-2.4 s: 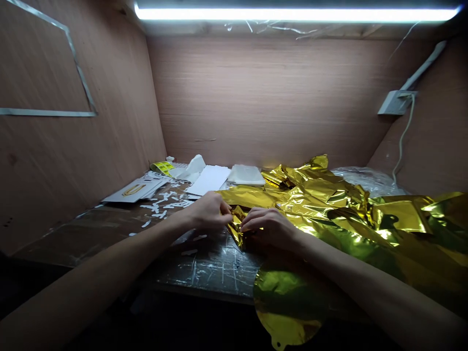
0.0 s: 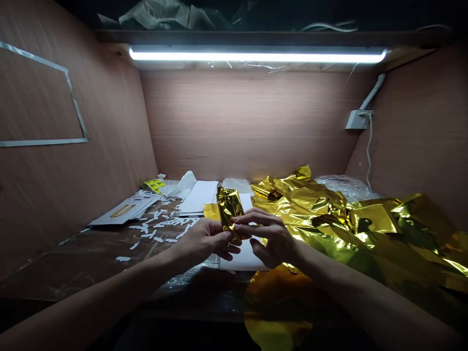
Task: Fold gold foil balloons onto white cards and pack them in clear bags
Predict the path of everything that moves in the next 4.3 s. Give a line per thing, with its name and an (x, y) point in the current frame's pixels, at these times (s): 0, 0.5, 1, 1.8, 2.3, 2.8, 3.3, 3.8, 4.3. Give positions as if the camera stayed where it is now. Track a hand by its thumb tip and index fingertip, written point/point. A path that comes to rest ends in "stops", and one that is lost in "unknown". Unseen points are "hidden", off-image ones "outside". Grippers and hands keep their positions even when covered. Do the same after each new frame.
folded gold foil balloon: (230, 210) (233, 217) (245, 219) (243, 224) (243, 224) (243, 227) (243, 231) (238, 232) (236, 257)
left hand: (239, 235)/(239, 241) (235, 239)/(236, 243) (241, 238)/(249, 215) (235, 221)/(245, 205) (233, 222)/(241, 209) (233, 219)/(244, 207) (245, 231)/(255, 216) (242, 209)/(244, 217) (240, 225)/(241, 225)
right hand: (248, 237)/(233, 230) (235, 232)/(233, 225) unknown

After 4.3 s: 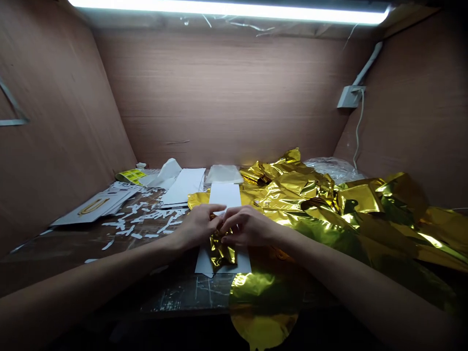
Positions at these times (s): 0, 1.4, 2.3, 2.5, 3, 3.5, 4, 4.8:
folded gold foil balloon: (222, 249) (225, 241) (227, 242) (229, 242) (228, 244) (231, 246) (231, 245) (225, 218)
white card with printed back: (224, 222) (224, 222) (236, 221) (237, 220) (232, 218) (230, 218) (217, 241) (217, 241)
left hand: (226, 216)/(228, 215) (219, 257)/(235, 246) (224, 261)/(242, 251) (224, 261)/(243, 251) (223, 260)/(245, 251) (220, 279)/(244, 254) (217, 266)/(236, 230) (206, 221)/(202, 204)
right hand: (224, 239)/(221, 237) (229, 227)/(227, 230) (240, 213)/(238, 203) (242, 212)/(241, 189) (241, 215)/(240, 201) (240, 212)/(240, 195) (248, 236)/(216, 216) (244, 214)/(243, 216)

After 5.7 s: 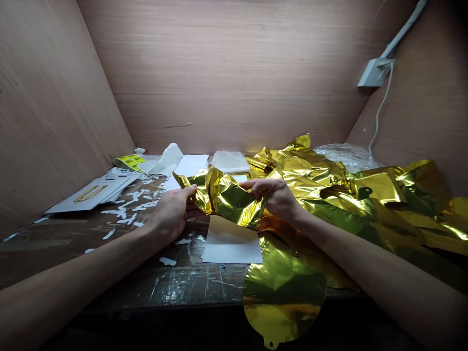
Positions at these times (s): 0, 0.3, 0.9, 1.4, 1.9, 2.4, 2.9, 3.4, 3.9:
folded gold foil balloon: (223, 198) (224, 205) (225, 209) (215, 210) (234, 212) (236, 217) (237, 219) (238, 215) (234, 213)
left hand: (199, 188)/(203, 191) (210, 191)/(210, 195) (210, 206)/(201, 210) (217, 213)/(210, 213) (216, 228)/(229, 194) (216, 223)/(223, 200) (232, 226)/(241, 212) (246, 235)/(245, 209) (243, 245)/(248, 244)
right hand: (256, 198)/(257, 202) (258, 203)/(253, 209) (259, 198)/(241, 201) (230, 233)/(214, 225) (233, 232)/(226, 228) (242, 226)/(243, 210) (241, 225)/(240, 220) (262, 207)/(240, 207) (248, 204)/(246, 208)

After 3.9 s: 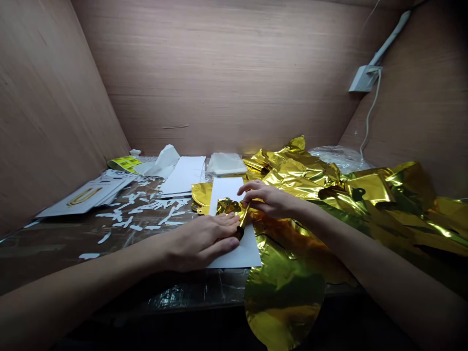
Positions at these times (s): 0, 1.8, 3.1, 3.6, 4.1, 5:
folded gold foil balloon: (232, 214) (242, 241) (238, 248) (235, 250) (235, 248) (232, 246)
right hand: (246, 206)/(243, 210) (233, 214)/(233, 194) (242, 211)/(245, 210) (238, 226)/(237, 210) (239, 224)/(238, 209) (236, 241)/(227, 217)

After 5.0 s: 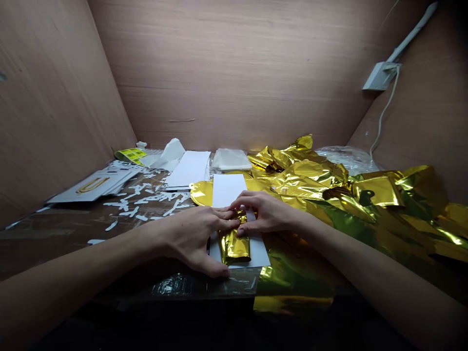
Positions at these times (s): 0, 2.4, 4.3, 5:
white card with printed back: (233, 213) (233, 213) (234, 241) (230, 185)
left hand: (225, 273)/(247, 232) (241, 248)/(243, 252) (224, 204)/(215, 199) (211, 172)/(210, 177)
right hand: (239, 235)/(231, 211) (240, 220)/(240, 209) (240, 235)/(232, 198) (244, 200)/(238, 194)

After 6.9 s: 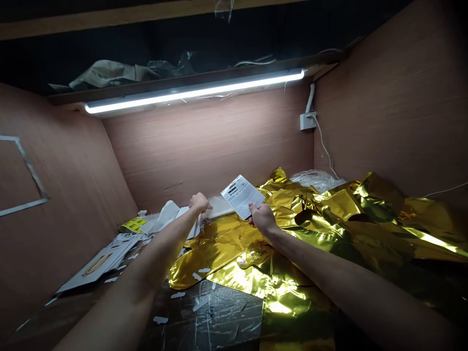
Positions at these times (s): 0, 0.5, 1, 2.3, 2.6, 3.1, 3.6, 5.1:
white card with printed back: (243, 197) (221, 221) (218, 234) (223, 220) (222, 220) (215, 221) (211, 224) (203, 224)
clear plastic bag: (217, 206) (194, 192) (182, 204) (181, 221) (185, 219) (186, 213) (196, 218) (200, 223)
left hand: (219, 199)/(211, 202) (201, 201)/(200, 201) (194, 219)/(196, 218) (196, 221)/(206, 220) (197, 221)/(206, 220) (197, 218)/(198, 217) (207, 225)/(208, 223) (204, 224)/(204, 222)
right hand: (248, 204)/(249, 216) (231, 222)/(237, 230) (229, 236)/(236, 239) (234, 218)/(242, 223) (232, 218)/(241, 224) (224, 224)/(232, 231) (223, 228)/(233, 236) (219, 232)/(226, 236)

